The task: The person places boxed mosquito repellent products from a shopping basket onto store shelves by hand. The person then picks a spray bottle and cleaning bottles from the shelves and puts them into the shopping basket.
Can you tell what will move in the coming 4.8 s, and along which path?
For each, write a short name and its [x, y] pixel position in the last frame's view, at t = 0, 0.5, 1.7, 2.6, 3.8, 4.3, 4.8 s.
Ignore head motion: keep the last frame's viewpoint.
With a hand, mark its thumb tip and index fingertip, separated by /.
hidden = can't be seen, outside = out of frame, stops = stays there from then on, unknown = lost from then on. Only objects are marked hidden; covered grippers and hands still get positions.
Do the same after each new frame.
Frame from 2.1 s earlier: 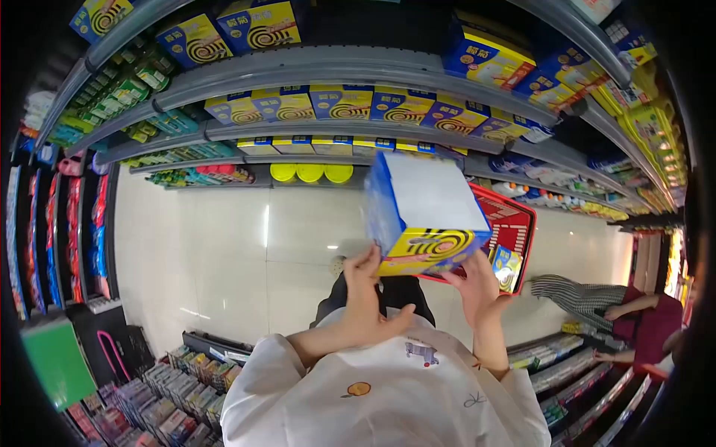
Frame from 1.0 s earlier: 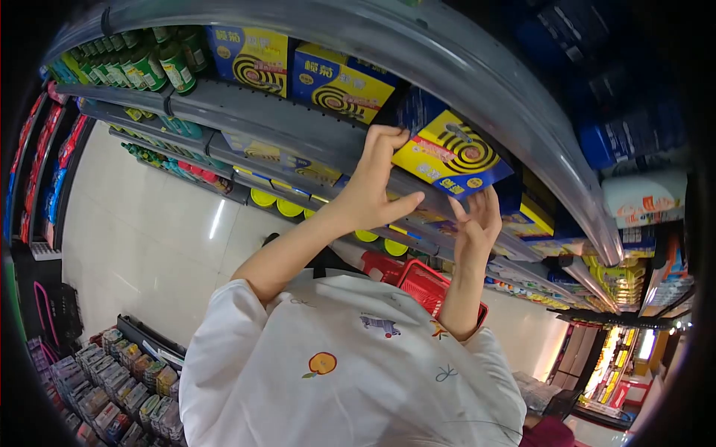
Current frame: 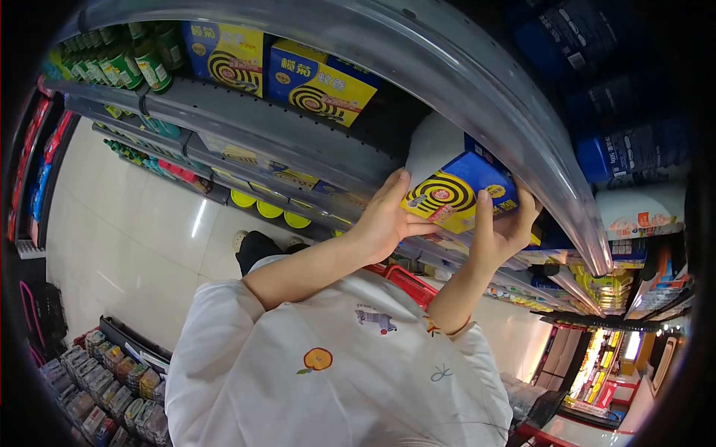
blue and yellow mosquito coil box: [461, 181] [460, 179] [423, 152] [429, 159] [427, 139] stops
left hand: [401, 168]/[433, 178] [431, 174]/[460, 178] [395, 169]/[382, 118] [400, 160]/[396, 117] [366, 302]/[386, 274] [266, 338]/[271, 323] [398, 343]/[401, 333]
right hand: [479, 191]/[513, 177] [458, 174]/[483, 151] [407, 167]/[400, 144] [441, 174]/[449, 165] [377, 309]/[400, 289] [368, 383]/[369, 369] [464, 375]/[449, 366]

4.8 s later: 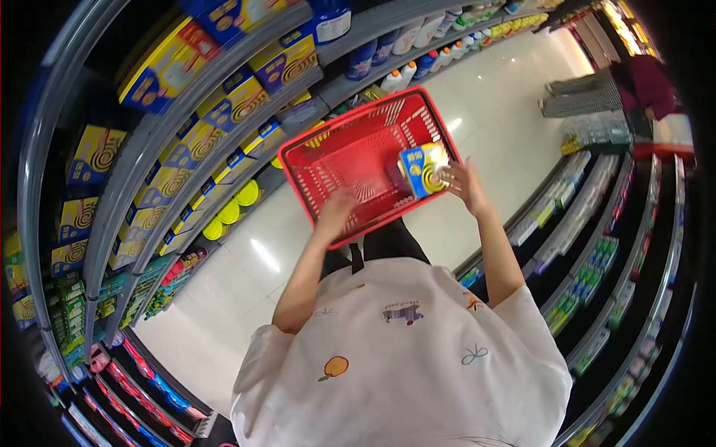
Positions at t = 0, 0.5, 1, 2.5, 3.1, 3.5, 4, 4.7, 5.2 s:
slim blue and yellow mosquito coil box: [426, 170] [426, 168] [418, 166] [91, 308] [75, 269] [76, 271] [71, 265] stops
left hand: [351, 201]/[349, 188] [424, 178]/[398, 168] [410, 181]/[393, 171] [105, 332]/[94, 326] [80, 282]/[72, 280] [87, 279]/[69, 286] [135, 301]/[109, 286] [241, 346]/[228, 324] [355, 318]/[348, 288]
right hand: [466, 156]/[446, 162] [443, 161]/[444, 162] [437, 154]/[432, 162] [101, 314]/[85, 289] [87, 288]/[68, 258] [92, 283]/[73, 253] [135, 311]/[123, 279] [230, 358]/[241, 329] [369, 293]/[388, 257]

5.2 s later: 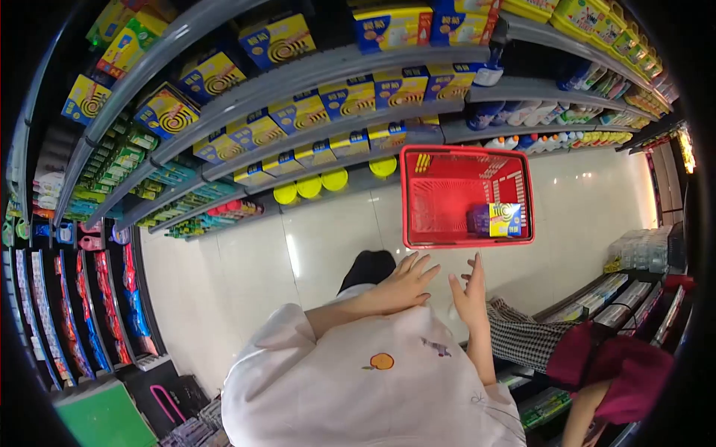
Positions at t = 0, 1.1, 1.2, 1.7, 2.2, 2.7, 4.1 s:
blue and yellow mosquito coil box: [502, 220] [500, 223] [498, 223] [502, 214] [502, 182] [399, 178] [302, 96]
left hand: [427, 299]/[437, 266] [488, 215]/[480, 215] [499, 211]/[482, 211] [504, 204]/[487, 205] [508, 208]/[496, 192] [378, 225]/[368, 205] [242, 127]/[228, 106]
right hand: [451, 280]/[476, 256] [533, 197]/[519, 210] [509, 215]/[503, 219] [520, 213]/[515, 214] [516, 190]/[521, 185] [408, 208]/[440, 166] [336, 162]/[326, 139]

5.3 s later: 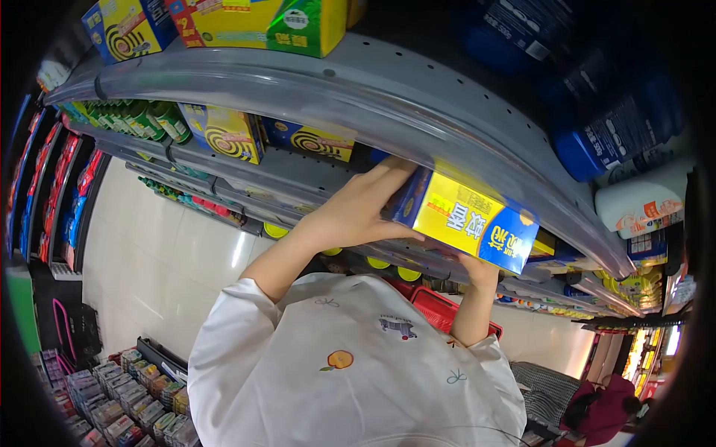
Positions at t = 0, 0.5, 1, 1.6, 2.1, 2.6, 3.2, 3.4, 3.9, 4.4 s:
blue and yellow mosquito coil box: [468, 218] [458, 196] [454, 203] [444, 247] [442, 250] [399, 251] [287, 316] [273, 332] [248, 340] [318, 338]
left hand: [416, 239]/[417, 159] [414, 205]/[408, 150] [406, 221]/[401, 156] [388, 257]/[402, 188] [391, 270]/[402, 199] [338, 297]/[335, 224] [244, 368]/[213, 310] [235, 382]/[201, 327] [225, 386]/[195, 338] [273, 382]/[263, 328]
right hand: [460, 248]/[472, 217] [450, 223]/[463, 202] [444, 234]/[462, 212] [428, 284]/[456, 249] [420, 296]/[447, 258] [380, 322]/[415, 275] [295, 389]/[336, 324] [283, 404]/[321, 338] [263, 402]/[286, 348] [311, 410]/[365, 355]

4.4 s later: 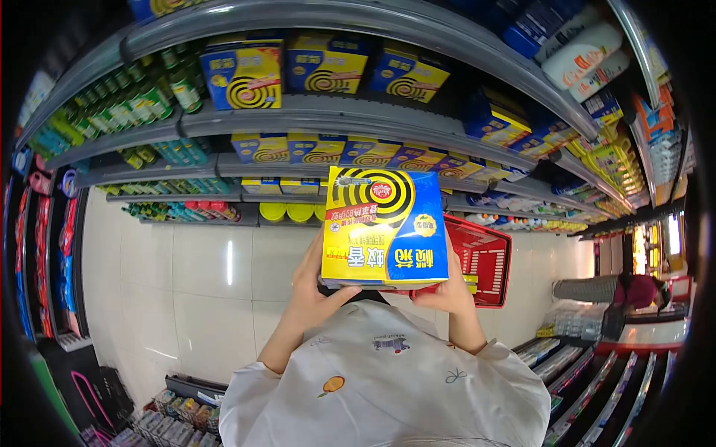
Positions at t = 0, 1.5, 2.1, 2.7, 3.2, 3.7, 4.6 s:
blue and yellow mosquito coil box: [385, 226] [512, 141] [501, 125] [494, 127] stops
left hand: [356, 290]/[331, 233] [493, 165]/[490, 122] [482, 121]/[477, 96] [476, 163]/[479, 137] [423, 283]/[423, 276] [445, 292]/[439, 289] [458, 279]/[450, 270]
right hand: [406, 299]/[432, 220] [521, 170]/[524, 161] [511, 124]/[516, 119] [472, 192]/[485, 177] [451, 274]/[431, 271] [496, 284]/[471, 290] [465, 287]/[467, 291]

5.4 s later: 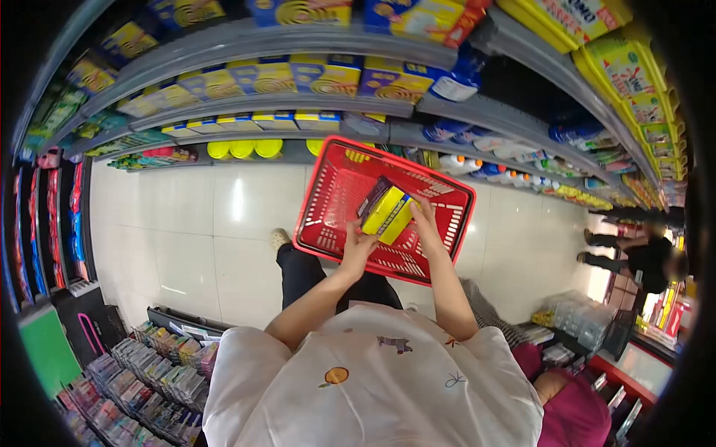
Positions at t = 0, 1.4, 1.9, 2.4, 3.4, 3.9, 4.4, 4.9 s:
yellow electric mosquito repellent heater box: [386, 212] [119, 190] [145, 61] outside outside outside outside hidden
left hand: [375, 237]/[364, 222] [120, 214]/[109, 182] [114, 117]/[110, 91] [176, 33]/[175, 4] [132, 31]/[128, 11] [132, 10]/outside [144, 7]/outside [151, 13]/[152, 2]
right hand: [411, 206]/[412, 195] [102, 227]/[94, 175] [149, 86]/[158, 34] outside [177, 28]/outside [159, 3]/outside [154, 8]/outside [163, 6]/outside

